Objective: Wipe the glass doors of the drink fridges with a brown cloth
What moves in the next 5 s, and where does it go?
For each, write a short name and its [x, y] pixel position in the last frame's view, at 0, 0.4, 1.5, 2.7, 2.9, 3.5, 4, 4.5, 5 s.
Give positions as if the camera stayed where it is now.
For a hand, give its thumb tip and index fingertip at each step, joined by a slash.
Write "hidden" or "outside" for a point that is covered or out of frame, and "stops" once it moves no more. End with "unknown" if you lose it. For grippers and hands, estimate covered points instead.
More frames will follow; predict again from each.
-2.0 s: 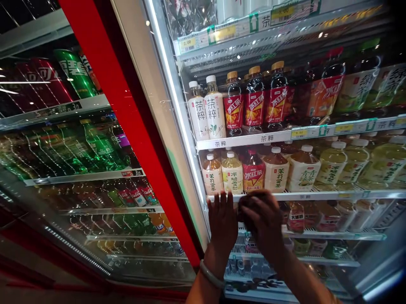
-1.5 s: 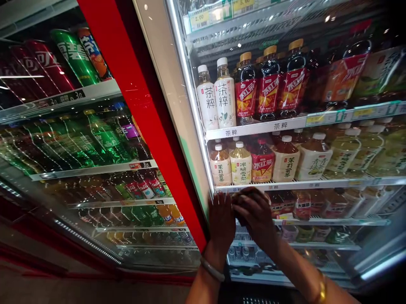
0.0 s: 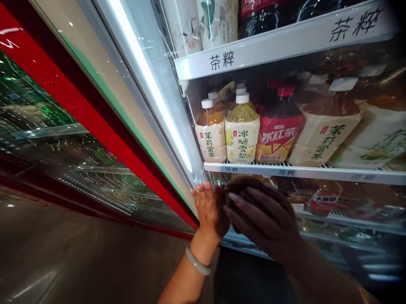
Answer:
brown cloth: [240, 193] [248, 200] [274, 222] [345, 232] [329, 229] [398, 234] outside outside outside
left hand: [220, 200]/[217, 188] [236, 207]/[236, 198] [254, 200]/[264, 188] [289, 215]/[293, 199] [306, 216]/[316, 201] [355, 228]/[373, 210] [379, 235]/outside [381, 236]/outside [383, 238]/outside
right hand: [244, 216]/[232, 215] [253, 226]/[240, 223] [262, 226]/[262, 214] [323, 228]/[323, 225] [317, 230]/[312, 223] [371, 232]/[374, 226] outside outside outside

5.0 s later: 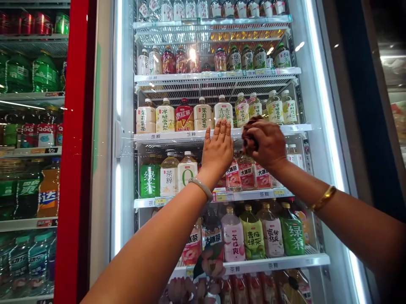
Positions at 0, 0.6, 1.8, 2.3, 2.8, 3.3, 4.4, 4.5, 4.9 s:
brown cloth: [251, 135] [241, 141] [285, 125] [302, 124] [304, 124] [327, 125] [309, 148] [316, 149] [321, 148]
left hand: [231, 141]/[230, 122] [231, 141]/[229, 122] [275, 135]/[276, 117] [279, 139]/[282, 122] [279, 140]/[284, 121] [300, 145]/[309, 127] [301, 154]/[301, 138] [304, 156]/[300, 138] [284, 163]/[287, 144]
right hand: [249, 139]/[245, 131] [243, 148]/[239, 141] [282, 130]/[279, 123] [299, 129]/[298, 122] [303, 129]/[301, 121] [330, 127]/[328, 119] [311, 155]/[311, 142] [310, 156]/[310, 142] [301, 155]/[304, 141]

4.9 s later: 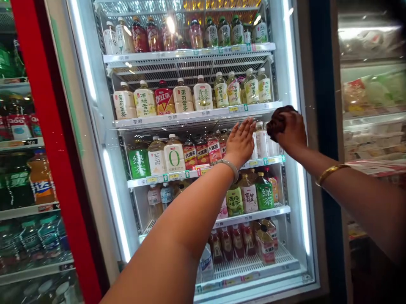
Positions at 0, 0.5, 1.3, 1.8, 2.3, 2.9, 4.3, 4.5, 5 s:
brown cloth: [278, 122] [232, 130] [210, 134] [190, 151] [175, 158] [159, 150] [121, 199] [129, 181] [152, 183]
left hand: [250, 138]/[253, 122] [220, 140]/[222, 124] [202, 145]/[202, 127] [179, 149]/[179, 131] [162, 159]/[162, 141] [141, 166]/[141, 147] [124, 214]/[124, 195] [126, 213]/[121, 195] [139, 208]/[131, 190]
right hand: [264, 130]/[266, 117] [235, 136]/[235, 125] [212, 143]/[208, 133] [195, 158]/[187, 150] [177, 165]/[168, 155] [159, 159]/[150, 149] [129, 205]/[112, 203] [134, 190]/[118, 178] [156, 195]/[143, 183]

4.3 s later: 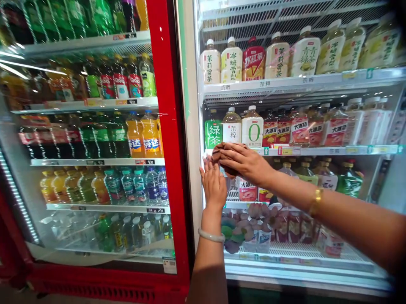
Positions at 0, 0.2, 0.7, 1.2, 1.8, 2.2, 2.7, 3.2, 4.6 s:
brown cloth: [223, 158] [237, 141] [258, 147] [269, 153] [295, 170] [306, 163] [329, 170] [330, 168] outside
left hand: [219, 173]/[216, 156] [222, 173]/[216, 155] [232, 171]/[227, 152] [262, 176]/[260, 154] [282, 177]/[284, 156] [293, 182]/[297, 160] [312, 189]/[318, 165] [315, 188]/[321, 165] [401, 172]/outside
right hand: [229, 165]/[218, 160] [235, 152]/[230, 136] [256, 160]/[253, 145] [273, 166]/[271, 150] [296, 183]/[293, 164] [306, 177]/[310, 158] [324, 179]/[330, 164] [331, 178]/[336, 164] outside

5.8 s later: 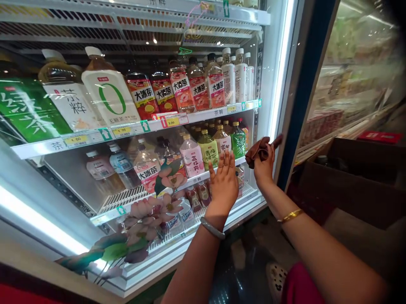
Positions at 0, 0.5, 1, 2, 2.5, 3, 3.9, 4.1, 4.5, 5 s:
brown cloth: [259, 151] [245, 160] [236, 160] [224, 162] [211, 172] [190, 181] [163, 205] [174, 189] [144, 208] [144, 211]
left hand: [231, 175]/[231, 155] [219, 169]/[213, 148] [210, 180]/[207, 160] [182, 189]/[179, 167] [170, 201]/[164, 178] [153, 213]/[145, 189] [139, 220]/[126, 200] [130, 224]/[116, 203] [123, 228]/[109, 206] [109, 231]/[96, 208]
right hand: [255, 154]/[261, 140] [242, 167]/[244, 153] [230, 163]/[241, 146] [216, 167]/[226, 149] [203, 178]/[207, 162] [188, 189]/[183, 174] [158, 225]/[137, 224] [168, 201]/[158, 189] [146, 218]/[127, 212] [147, 226]/[124, 227]

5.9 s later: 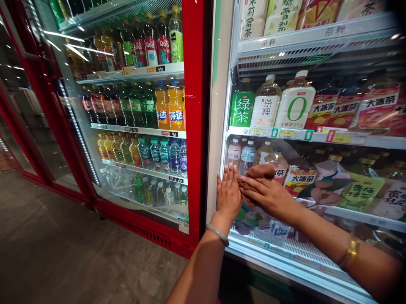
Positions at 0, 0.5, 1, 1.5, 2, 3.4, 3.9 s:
brown cloth: [257, 181] [262, 181] [242, 163] [271, 158] [282, 153] [307, 117] [321, 132]
left hand: [237, 185]/[235, 167] [240, 181]/[235, 161] [235, 180]/[224, 163] [249, 175]/[242, 154] [264, 147]/[265, 124] [328, 134]/[340, 122] [340, 143]/[365, 136]
right hand: [252, 194]/[241, 189] [253, 198]/[244, 191] [230, 171]/[219, 162] [253, 171]/[242, 164] [277, 163]/[263, 162] [336, 132]/[355, 104] [345, 131]/[366, 101]

